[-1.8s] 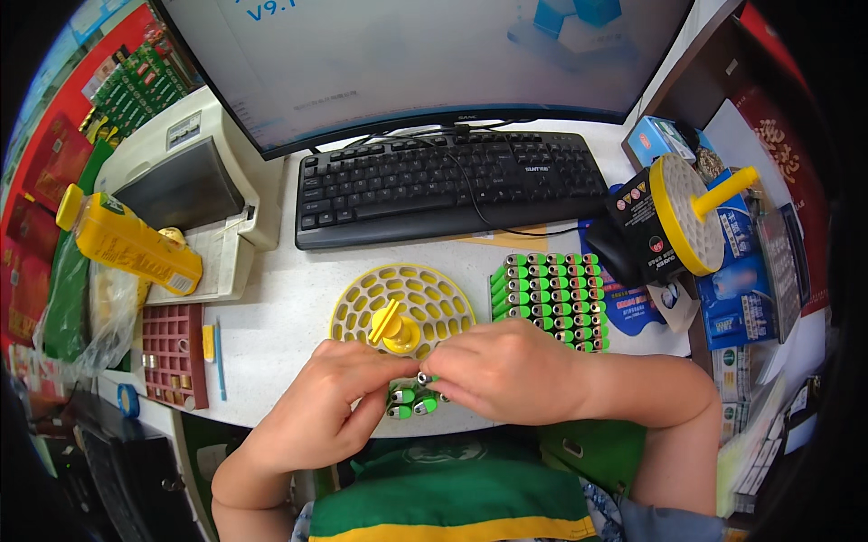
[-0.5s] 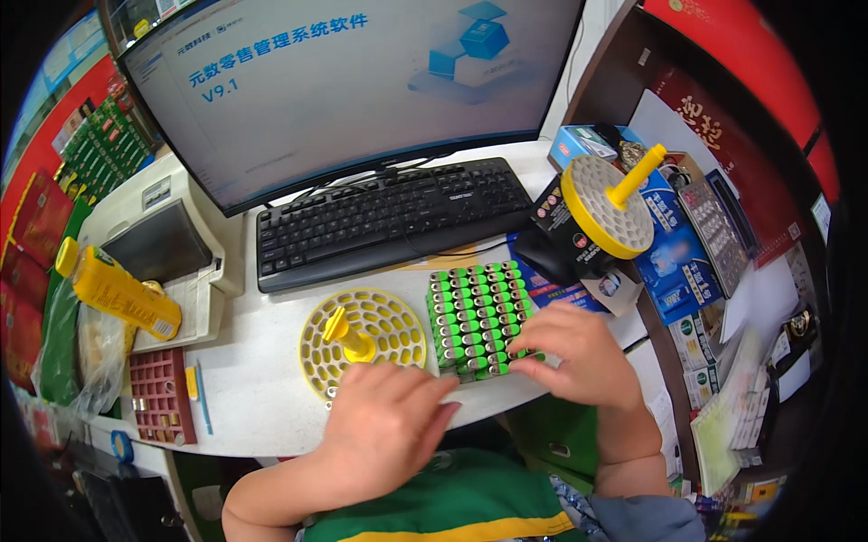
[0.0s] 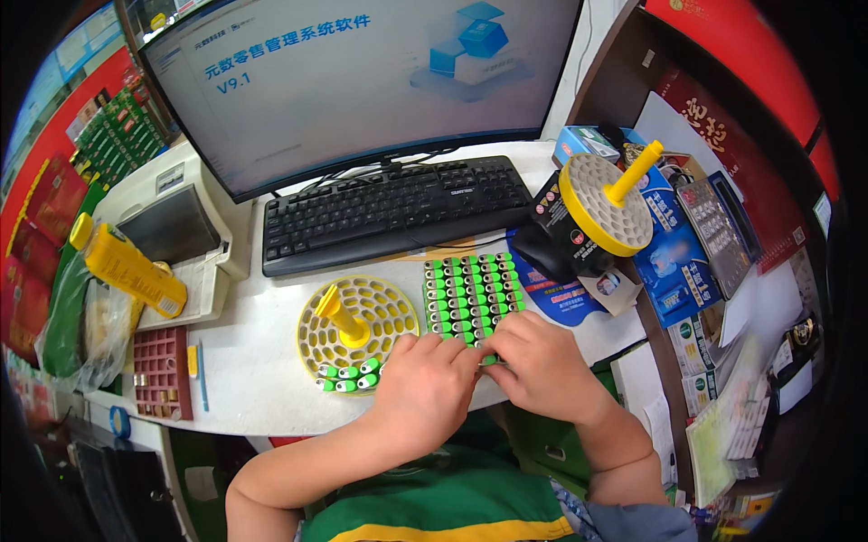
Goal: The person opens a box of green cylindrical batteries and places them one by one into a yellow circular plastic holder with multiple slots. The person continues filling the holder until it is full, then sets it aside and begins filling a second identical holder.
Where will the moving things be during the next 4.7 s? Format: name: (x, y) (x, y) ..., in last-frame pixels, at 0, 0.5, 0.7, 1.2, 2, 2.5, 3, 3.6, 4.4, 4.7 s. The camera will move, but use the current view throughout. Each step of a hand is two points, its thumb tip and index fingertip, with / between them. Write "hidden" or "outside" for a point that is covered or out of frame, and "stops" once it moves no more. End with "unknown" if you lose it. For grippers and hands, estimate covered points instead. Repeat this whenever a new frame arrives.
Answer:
green lighter: (488, 359) (412, 330) (392, 339) (386, 352) (385, 358) hidden hidden hidden hidden hidden
green lighter: hidden hidden hidden hidden hidden (488, 356) (466, 351) (329, 353) (317, 354) (317, 356)
left hand: (465, 376)/(476, 357) (368, 353)/(400, 330) (344, 366)/(383, 339) (344, 378)/(373, 351) (354, 378)/(379, 355) (443, 377)/(450, 351) (451, 363)/(453, 347) (328, 367)/(320, 345) (318, 358)/(326, 345) (320, 361)/(325, 348)
right hand: (491, 367)/(493, 349) (422, 342)/(414, 323) (403, 350)/(395, 333) (400, 359)/(394, 344) (405, 358)/(395, 347) (497, 342)/(499, 328) (478, 358)/(477, 344) (344, 366)/(347, 348) (329, 363)/(324, 359) (327, 368)/(325, 366)

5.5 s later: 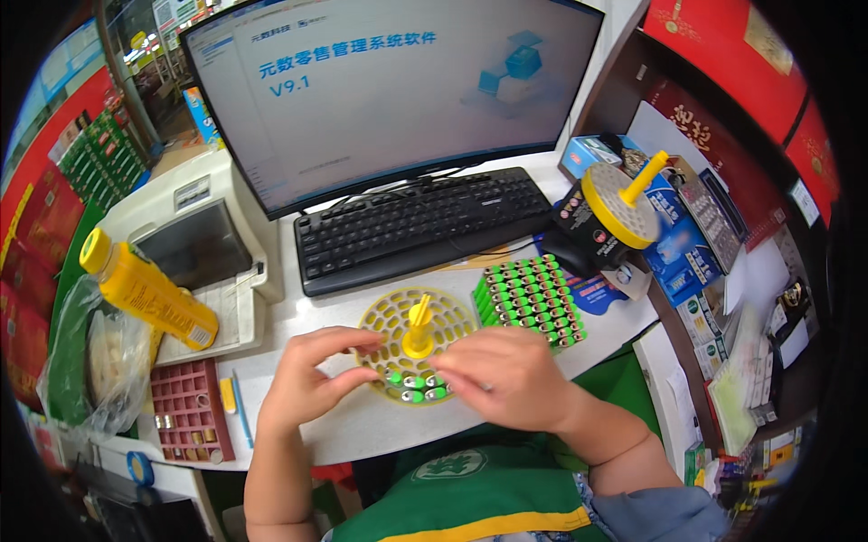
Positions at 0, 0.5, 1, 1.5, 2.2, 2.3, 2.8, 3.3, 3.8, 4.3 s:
green lighter: hidden (563, 341) (552, 338) (514, 386) (401, 388) (400, 387) (396, 380) hidden hidden hidden
green lighter: hidden hidden hidden (466, 397) (390, 389) (390, 389) (388, 388) (415, 396) hidden hidden
green lighter: hidden hidden hidden hidden hidden hidden hidden hidden (564, 343) (583, 337)
left hand: (379, 373)/(378, 345) (534, 375)/(542, 351) (537, 351)/(541, 337) (478, 403)/(481, 380) (387, 391)/(386, 377) (387, 391)/(386, 376) (397, 396)/(387, 379) (408, 413)/(406, 398) (553, 357)/(555, 341) (561, 358)/(562, 340)
right hand: (449, 370)/(444, 359) (560, 350)/(562, 331) (552, 346)/(559, 335) (501, 399)/(504, 374) (401, 394)/(396, 384) (401, 394)/(397, 384) (402, 397)/(397, 383) (548, 329)/(550, 322) (566, 351)/(568, 335) (583, 345)/(583, 329)

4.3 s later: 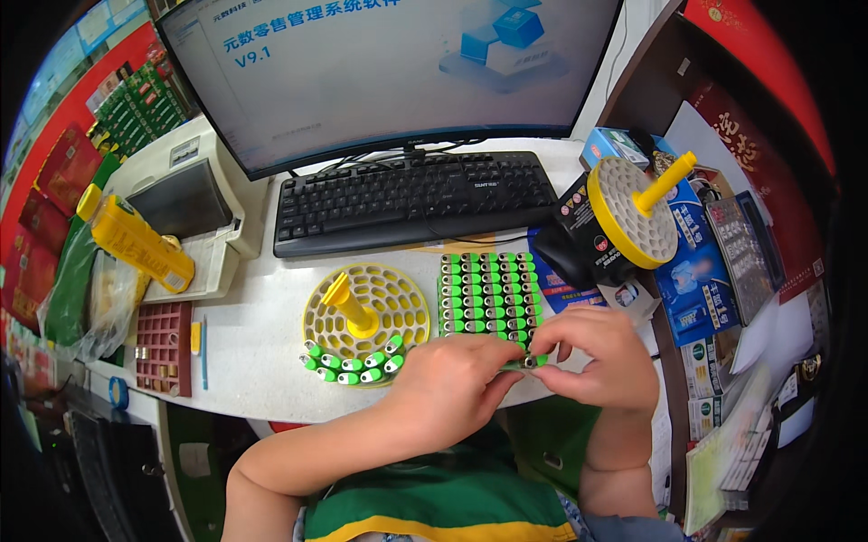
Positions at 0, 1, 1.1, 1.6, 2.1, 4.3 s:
yellow round slotted holder: (365, 321) (365, 321) (365, 321) (365, 321) (331, 324) (312, 324)
green lighter: (536, 360) (419, 321) (414, 320) (403, 341) (345, 350) hidden
green lighter: (513, 364) (400, 327) (398, 328) (387, 349) (314, 363) hidden
left hand: (508, 377)/(512, 357) (407, 333)/(399, 323) (403, 334)/(395, 323) (394, 354)/(386, 345) (339, 367)/(328, 348) (337, 355)/(330, 337)
right hand: (535, 369)/(538, 351) (429, 324)/(411, 313) (426, 324)/(410, 314) (418, 335)/(408, 332) (354, 358)/(349, 346) (354, 346)/(347, 331)

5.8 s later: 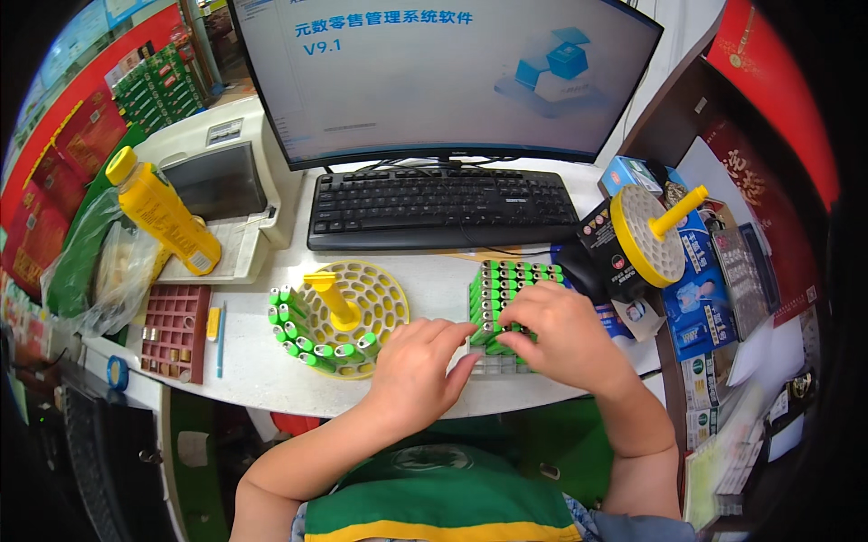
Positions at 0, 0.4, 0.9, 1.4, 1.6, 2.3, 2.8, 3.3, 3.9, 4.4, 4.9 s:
green lighter: (499, 333) (495, 332) (414, 317) (379, 328) (379, 325) (378, 343) (348, 359) (348, 359) hidden hidden hidden
green lighter: (479, 336) (478, 336) (396, 324) (363, 343) (363, 341) (366, 349) (344, 354) (322, 358) hidden hidden hidden
green lighter: hidden hidden hidden hidden hidden hidden hidden (511, 340) (394, 333) (366, 341) (364, 340)
green lighter: hidden hidden hidden hidden hidden hidden hidden (493, 348) (370, 345) (349, 352) (350, 352)
left hand: (468, 357)/(471, 331) (480, 346)/(478, 329) (405, 332)/(400, 316) (375, 337)/(367, 330) (374, 336)/(368, 331) (380, 352)/(371, 340) (348, 364)/(339, 332) (498, 356)/(495, 339) (385, 352)/(379, 330) (362, 355)/(357, 337) (364, 353)/(355, 341)
right hand: (506, 338)/(510, 327) (495, 340)/(498, 328) (425, 326)/(416, 310) (394, 326)/(385, 317) (397, 323)/(388, 317) (392, 343)/(391, 334) (437, 316)/(437, 303) (513, 352)/(521, 335) (402, 342)/(396, 325) (375, 349)/(364, 331) (377, 344)/(373, 333)

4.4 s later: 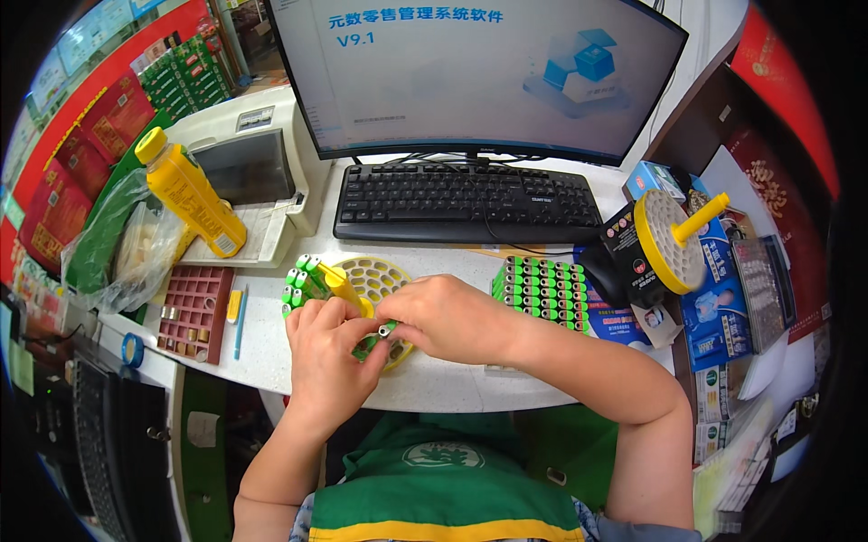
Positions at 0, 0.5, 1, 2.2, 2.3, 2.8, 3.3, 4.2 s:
yellow round slotted holder: (364, 313) (364, 313) (364, 313) (364, 313) (364, 313) (364, 313) (364, 313) (350, 340)
green lighter: hidden hidden hidden (475, 324) (433, 314) (404, 308) (399, 329) (359, 375)
left hand: (382, 344)/(378, 325) (384, 342)/(376, 330) (460, 369)/(461, 348) (453, 335)/(450, 317) (420, 326)/(413, 310) (397, 316)/(386, 314) (395, 340)/(392, 329) (368, 382)/(354, 357)
right hand: (396, 338)/(386, 320) (398, 334)/(394, 322) (552, 309)/(559, 304) (479, 327)/(470, 312) (438, 320)/(425, 307) (414, 309)/(404, 303) (416, 325)/(411, 323) (413, 358)/(408, 342)

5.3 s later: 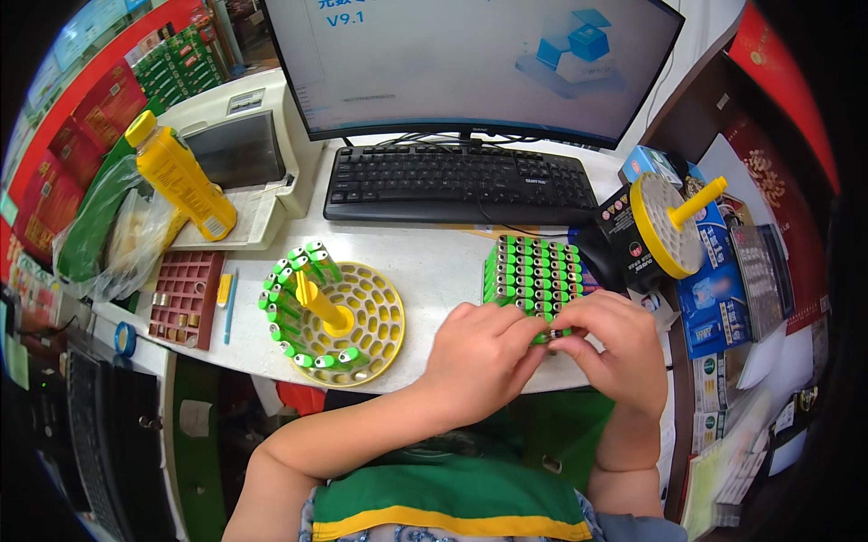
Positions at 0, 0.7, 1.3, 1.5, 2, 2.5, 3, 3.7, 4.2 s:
green lighter: (560, 332) (371, 336) stops
green lighter: (540, 337) (353, 350) stops
green lighter: hidden hidden hidden hidden (577, 330) (581, 331) (455, 355) (389, 349) (385, 350)
left hand: (535, 348)/(542, 325) (368, 348)/(362, 332) (368, 354)/(358, 334) (387, 368)/(378, 346) (537, 349)/(553, 321) (556, 353)/(568, 328) (437, 364)/(437, 352) (387, 361)/(378, 352) (388, 359)/(379, 354)
right hand: (553, 345)/(559, 324) (382, 344)/(369, 329) (389, 336)/(370, 322) (507, 295)/(507, 285) (571, 340)/(580, 323) (580, 342)/(586, 324) (456, 366)/(450, 346) (400, 351)/(384, 339) (403, 348)/(386, 341)

